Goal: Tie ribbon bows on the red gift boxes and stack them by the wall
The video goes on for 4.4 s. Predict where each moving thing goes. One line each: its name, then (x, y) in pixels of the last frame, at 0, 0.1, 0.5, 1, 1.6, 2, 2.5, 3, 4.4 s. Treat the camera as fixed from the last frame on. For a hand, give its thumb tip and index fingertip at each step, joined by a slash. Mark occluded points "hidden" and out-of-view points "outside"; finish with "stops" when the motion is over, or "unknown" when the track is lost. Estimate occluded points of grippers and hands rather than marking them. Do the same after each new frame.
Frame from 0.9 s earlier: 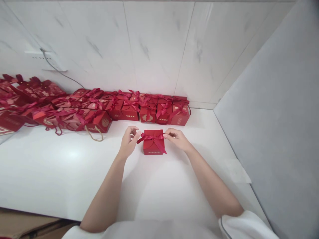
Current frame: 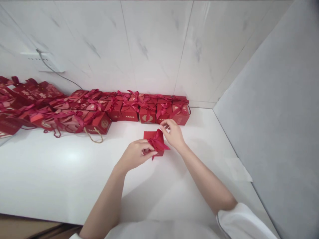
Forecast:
red gift box with ribbon bow: (155, 143) (155, 143) (153, 143) (153, 144) (154, 145) (155, 147) (155, 147) (154, 146) (157, 131)
left hand: (156, 151)/(155, 154) (155, 152)/(156, 154) (138, 135)/(137, 134) (151, 138)/(149, 139) (155, 142)/(151, 138) (155, 142)/(154, 141) (155, 144)/(153, 144) (145, 151)/(144, 131) (148, 137)/(149, 130)
right hand: (161, 128)/(161, 128) (162, 135)/(158, 133) (153, 154)/(150, 149) (162, 155)/(159, 155) (166, 161)/(164, 155) (163, 133)/(164, 136) (159, 132)/(160, 135) (169, 148)/(169, 130) (169, 139)/(165, 131)

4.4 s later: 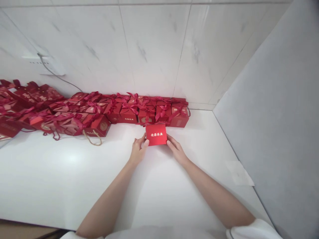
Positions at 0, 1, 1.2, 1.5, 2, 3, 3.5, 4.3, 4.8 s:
red gift box with ribbon bow: (156, 134) (159, 141) (160, 139) (162, 139) (160, 138) (164, 135) (164, 134) (149, 134) (160, 141)
left hand: (147, 140)/(148, 132) (150, 147)/(148, 132) (150, 144)/(149, 133) (161, 152)/(147, 133) (151, 145)/(149, 130) (152, 146)/(153, 134) (151, 145)/(153, 134) (136, 136)/(149, 131) (146, 140)/(167, 142)
right hand: (167, 142)/(164, 134) (167, 146)/(167, 132) (165, 145)/(169, 131) (167, 148)/(176, 135) (168, 146)/(169, 134) (172, 144)/(174, 133) (171, 144)/(174, 133) (166, 152)/(173, 138) (162, 157)/(174, 137)

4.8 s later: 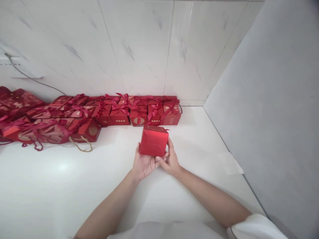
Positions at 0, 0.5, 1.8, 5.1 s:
red gift box with ribbon bow: (154, 141) (157, 143) (153, 143) outside
left hand: (139, 142)/(161, 142) (141, 143)/(163, 144) (147, 150)/(141, 146) outside
right hand: (156, 158)/(168, 136) (155, 158)/(174, 133) (169, 137)/(173, 131) (167, 149)/(168, 145)

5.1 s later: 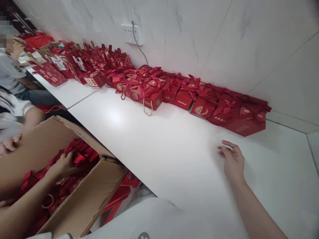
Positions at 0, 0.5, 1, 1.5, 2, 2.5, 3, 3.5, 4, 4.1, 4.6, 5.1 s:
red gift box with bow and gold rope handles: (152, 98) (152, 98) (152, 98) (153, 96) (168, 112) (203, 133) (193, 135) stops
left hand: (85, 167)/(76, 154) (97, 165)/(76, 148) unknown
right hand: (222, 146)/(224, 144) (220, 145)/(221, 142) (222, 143)/(224, 139) (221, 141)/(223, 138) (222, 141)/(223, 137) (226, 140)/(224, 136) (255, 127)/(244, 128) (222, 134)/(221, 134) (213, 156)/(208, 159) (216, 157)/(211, 160) (221, 141)/(213, 138) (211, 143)/(209, 131)

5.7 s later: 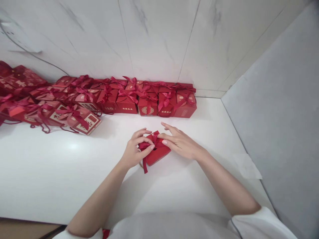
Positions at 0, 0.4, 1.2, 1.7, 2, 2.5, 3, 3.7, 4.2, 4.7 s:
red gift box with bow and gold rope handles: (155, 148) (153, 147) (153, 149) (149, 150) (148, 150) (151, 146) stops
left hand: (153, 146)/(153, 146) (143, 144)/(144, 142) (143, 146)/(141, 155) (148, 145)/(133, 150) (148, 145)/(133, 149) (150, 142)/(137, 148) (140, 145)/(141, 136) (136, 147)/(136, 148) (139, 147)/(142, 143) (136, 146)/(138, 143)
right hand: (163, 142)/(156, 137) (163, 148)/(156, 139) (163, 153)/(155, 138) (160, 158)/(151, 140) (161, 156)/(155, 143) (146, 184)/(139, 172) (165, 144)/(161, 144) (162, 148)/(158, 132) (169, 147)/(162, 145) (163, 153)/(156, 139)

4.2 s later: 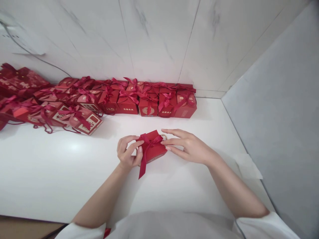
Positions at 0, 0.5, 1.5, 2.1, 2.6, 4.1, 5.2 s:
red gift box with bow and gold rope handles: (152, 146) (151, 146) (154, 143) (152, 145) (152, 143) (153, 138) (151, 145)
left hand: (140, 147)/(143, 143) (137, 146)/(139, 144) (146, 149)/(152, 140) (147, 142)/(150, 135) (153, 146)/(147, 129) (151, 145)/(142, 127) (149, 143)/(148, 132)
right hand: (169, 147)/(163, 145) (163, 153)/(156, 139) (162, 153)/(157, 133) (155, 156)/(153, 133) (154, 154)/(154, 131) (155, 145)/(158, 127) (156, 148)/(155, 130)

